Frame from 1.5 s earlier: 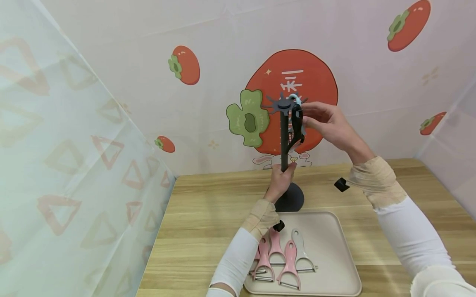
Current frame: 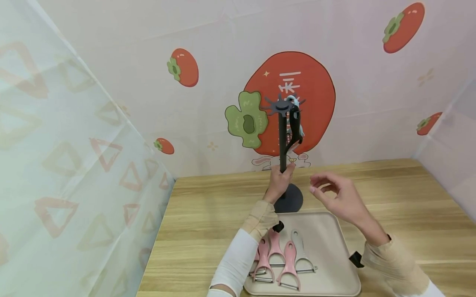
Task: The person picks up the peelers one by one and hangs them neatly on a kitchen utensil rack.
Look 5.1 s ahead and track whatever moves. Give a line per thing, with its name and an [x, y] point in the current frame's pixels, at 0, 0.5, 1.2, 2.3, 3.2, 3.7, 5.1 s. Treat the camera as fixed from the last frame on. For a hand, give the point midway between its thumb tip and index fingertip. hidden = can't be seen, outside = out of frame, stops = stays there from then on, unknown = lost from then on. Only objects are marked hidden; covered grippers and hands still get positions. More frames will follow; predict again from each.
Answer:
white peeler: [300, 252] [300, 252] [300, 252] [302, 249] [306, 248] [304, 225] [305, 169]
right hand: [308, 185] [301, 210] [293, 241] [295, 245] [300, 244] [299, 221] [304, 168]

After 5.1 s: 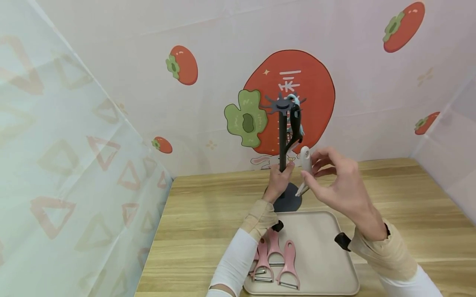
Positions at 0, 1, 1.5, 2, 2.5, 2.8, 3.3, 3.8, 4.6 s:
white peeler: [306, 168] [296, 141] [290, 133] [286, 128] stops
right hand: [304, 167] [295, 139] [290, 129] [284, 125] [283, 123] [283, 123] [283, 125] [289, 139] [294, 168]

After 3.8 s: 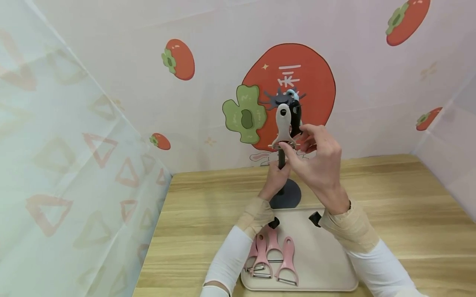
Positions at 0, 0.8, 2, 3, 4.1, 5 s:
pink peeler: [253, 252] [253, 252] [253, 252] [252, 242] [257, 241] [257, 232]
left hand: [286, 168] [288, 166] [257, 210] [248, 241] [249, 241] [243, 231]
right hand: [289, 136] [293, 166] [269, 164] stops

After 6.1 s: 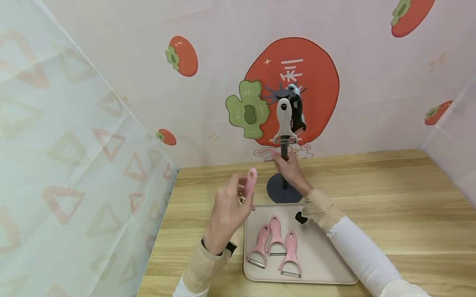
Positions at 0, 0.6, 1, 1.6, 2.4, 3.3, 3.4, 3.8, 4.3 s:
pink peeler: [250, 186] [254, 163] [257, 146] [260, 122] [267, 120] stops
left hand: [248, 187] [252, 161] [254, 145] [257, 122] [265, 119] [268, 118] [268, 118] [262, 123] [264, 156]

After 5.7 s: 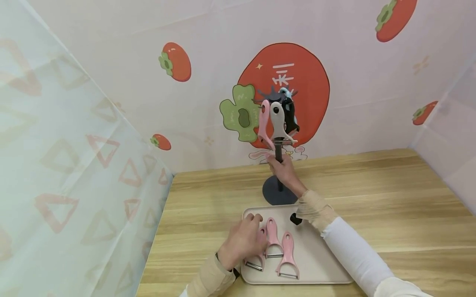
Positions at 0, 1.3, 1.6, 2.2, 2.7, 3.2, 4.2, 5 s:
pink peeler: [259, 256] [260, 245] [260, 243] [257, 239] [255, 227] [251, 205] [245, 165] [245, 138]
left hand: [260, 233] [256, 243] [256, 240] [254, 235] [254, 221] [251, 199] [241, 159] [242, 136]

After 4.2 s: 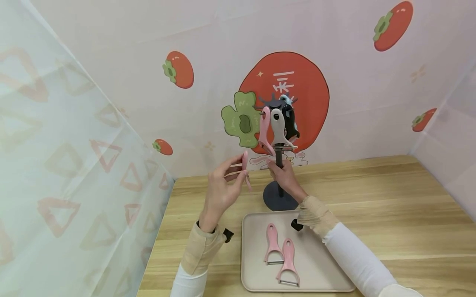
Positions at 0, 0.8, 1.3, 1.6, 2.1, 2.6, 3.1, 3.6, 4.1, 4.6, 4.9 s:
pink peeler: [245, 169] [246, 143] [247, 135] [246, 127] [250, 123] [254, 122] [258, 122] stops
left hand: [242, 164] [243, 141] [244, 132] [243, 126] [246, 121] [250, 120] [255, 120] [258, 120] [250, 134] [258, 182] [261, 198]

